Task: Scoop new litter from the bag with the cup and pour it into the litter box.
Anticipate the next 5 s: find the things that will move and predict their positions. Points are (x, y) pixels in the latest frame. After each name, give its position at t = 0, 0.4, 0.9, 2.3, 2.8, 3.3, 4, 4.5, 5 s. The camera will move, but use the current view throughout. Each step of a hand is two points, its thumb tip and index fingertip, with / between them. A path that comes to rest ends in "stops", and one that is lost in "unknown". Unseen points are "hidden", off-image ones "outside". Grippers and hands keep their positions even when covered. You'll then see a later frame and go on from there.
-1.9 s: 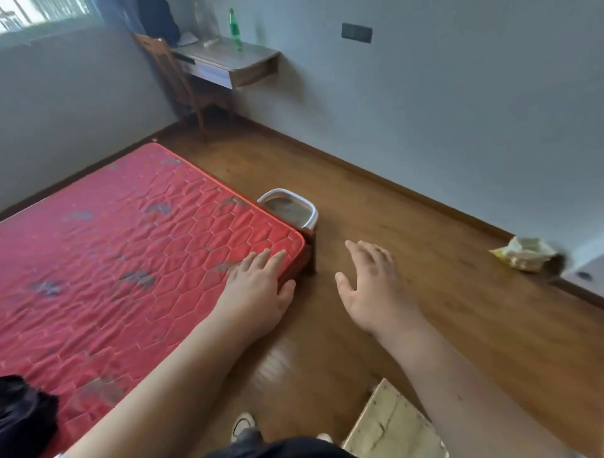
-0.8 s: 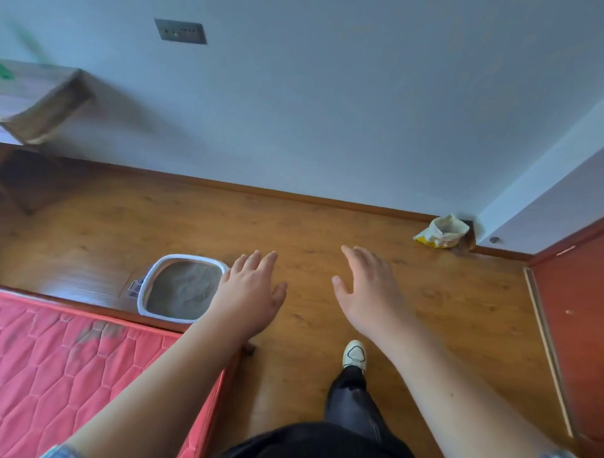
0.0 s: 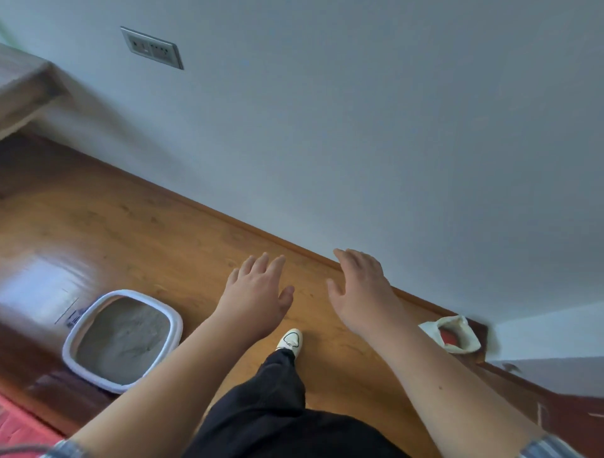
pale yellow plastic litter bag: (451, 336) (451, 336) (451, 336) (468, 326) (541, 277) (521, 229) (375, 200) (267, 213) (131, 251)
red paper cup: (449, 337) (449, 337) (449, 337) (467, 330) (540, 280) (522, 238) (381, 208) (275, 217) (136, 252)
left hand: (292, 282)/(281, 250) (390, 239)/(386, 220) (501, 287)/(487, 272) (442, 321)/(443, 322) (504, 266)/(506, 276) (473, 235)/(472, 259) (331, 232)/(345, 256) (242, 262)/(259, 274) (123, 302)/(141, 309)
right hand: (329, 275)/(338, 245) (416, 239)/(426, 223) (538, 294)/(538, 283) (497, 335)/(493, 336) (585, 287)/(587, 294) (582, 210)/(584, 232) (405, 164)/(420, 174) (278, 171)/(284, 178) (127, 202)/(143, 206)

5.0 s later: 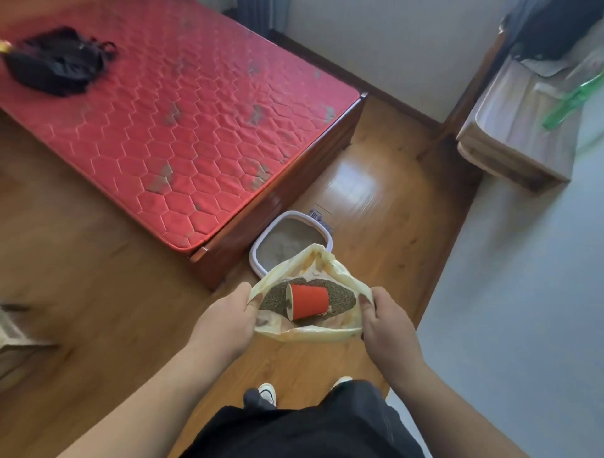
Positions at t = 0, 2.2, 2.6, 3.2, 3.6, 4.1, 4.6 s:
pale yellow plastic litter bag: (310, 297) hidden (259, 309) (259, 310) (257, 311) (261, 311) (265, 312)
red paper cup: (308, 301) (257, 316) (255, 316) (253, 327) (252, 327) (257, 319) (268, 272)
right hand: (364, 293)/(360, 310) (264, 312)/(253, 307) (266, 311)/(256, 307) (254, 321)/(248, 319) (255, 327)/(245, 325) (260, 325)/(253, 314) (271, 282)/(267, 270)

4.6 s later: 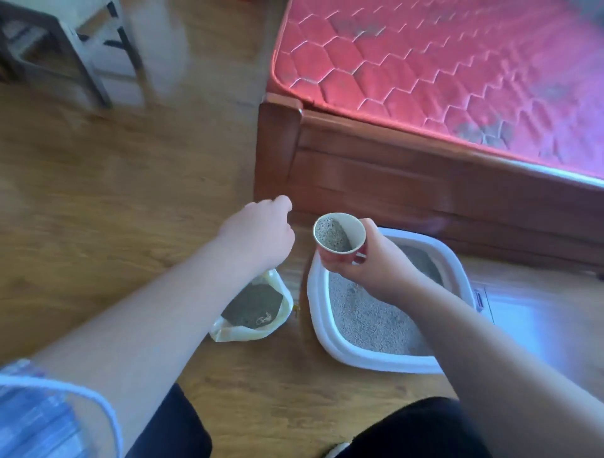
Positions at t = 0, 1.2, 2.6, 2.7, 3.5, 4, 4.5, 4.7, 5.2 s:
pale yellow plastic litter bag: (253, 306) (253, 306) (248, 299) (247, 298) (255, 296) (248, 298) (234, 300) (247, 307) (247, 307)
red paper cup: (340, 239) (411, 287) (253, 285) (242, 292) (234, 312) (218, 304) (225, 297) (253, 261) (400, 279)
left hand: (280, 220)/(283, 208) (313, 257)/(314, 244) (213, 285)/(199, 276) (213, 287)/(196, 286) (199, 299)/(197, 303) (191, 293)/(187, 302) (184, 277)/(181, 284) (210, 235)/(214, 237) (329, 258)/(335, 246)
right hand: (321, 259)/(342, 236) (405, 292)/(425, 284) (256, 300)/(263, 284) (250, 303)/(258, 299) (247, 318)/(252, 305) (206, 305)/(215, 294) (211, 309)/(236, 284) (240, 280)/(265, 254) (394, 295)/(408, 271)

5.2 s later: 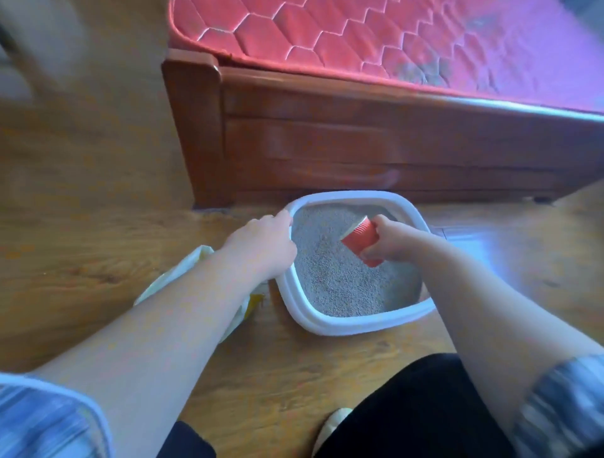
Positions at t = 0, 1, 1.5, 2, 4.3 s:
pale yellow plastic litter bag: (200, 291) (200, 291) (200, 291) (200, 291) (197, 174)
red paper cup: (363, 241) (414, 240) (389, 241) (249, 244) (178, 154)
left hand: (285, 235)/(289, 221) (265, 239)/(264, 232) (256, 239)/(254, 233) (186, 249)/(182, 240) (26, 167)/(27, 173)
right hand: (361, 259)/(370, 232) (407, 246)/(424, 249) (385, 239)/(398, 248) (251, 258)/(257, 237) (299, 143)/(301, 156)

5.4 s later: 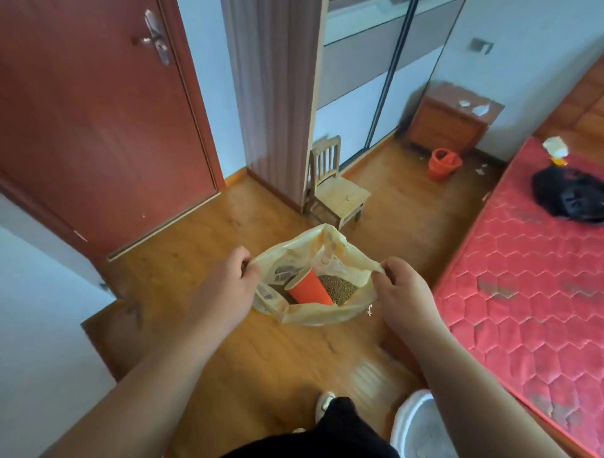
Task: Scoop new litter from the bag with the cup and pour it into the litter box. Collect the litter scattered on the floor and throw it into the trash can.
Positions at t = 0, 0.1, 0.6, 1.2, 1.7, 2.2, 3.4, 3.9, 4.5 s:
pale yellow plastic litter bag: (315, 278) (301, 267) (254, 206) (113, 235) (70, 279) (100, 310) (141, 346) stops
red paper cup: (309, 289) (293, 276) (247, 190) (88, 210) (17, 260) (62, 301) (121, 326) (121, 326) hidden
left hand: (256, 258)/(253, 270) (240, 247)/(237, 256) (202, 181)/(202, 188) (43, 239)/(51, 244) (7, 295)/(11, 297) (59, 322)/(63, 322) (98, 310)/(93, 325) (54, 259)/(46, 289) (217, 333)/(234, 373)
right hand: (377, 274)/(377, 283) (357, 258)/(359, 268) (286, 170)/(287, 176) (104, 175)/(110, 174) (20, 224)/(22, 226) (55, 271)/(59, 274) (55, 283)/(55, 291) outside (118, 346)/(99, 397)

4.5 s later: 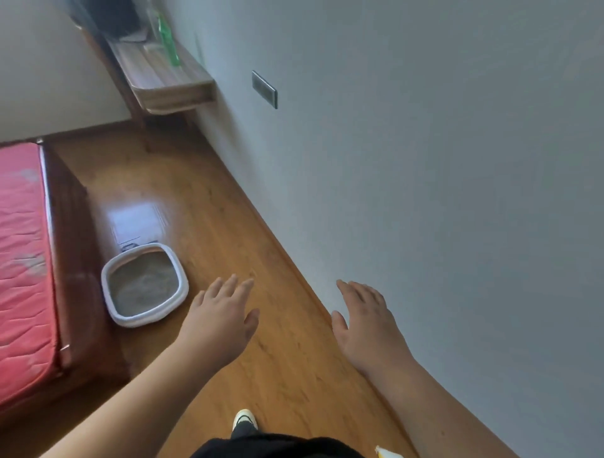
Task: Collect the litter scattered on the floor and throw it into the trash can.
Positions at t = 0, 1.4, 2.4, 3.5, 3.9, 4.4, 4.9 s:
pinch of litter granules: hidden hidden hidden (162, 369) (166, 366) (167, 366) (187, 391)
left hand: (258, 304)/(251, 271) (117, 267)/(91, 278) (153, 369)/(141, 378) (175, 387)/(180, 375) (174, 385)/(181, 371) (169, 384)/(177, 369) (182, 389)/(178, 378)
right hand: (336, 306)/(341, 276) (138, 216)/(121, 213) (148, 338)/(144, 342) (169, 362)/(165, 367) (165, 364)/(166, 365) (168, 365)/(168, 365) (186, 378)/(190, 380)

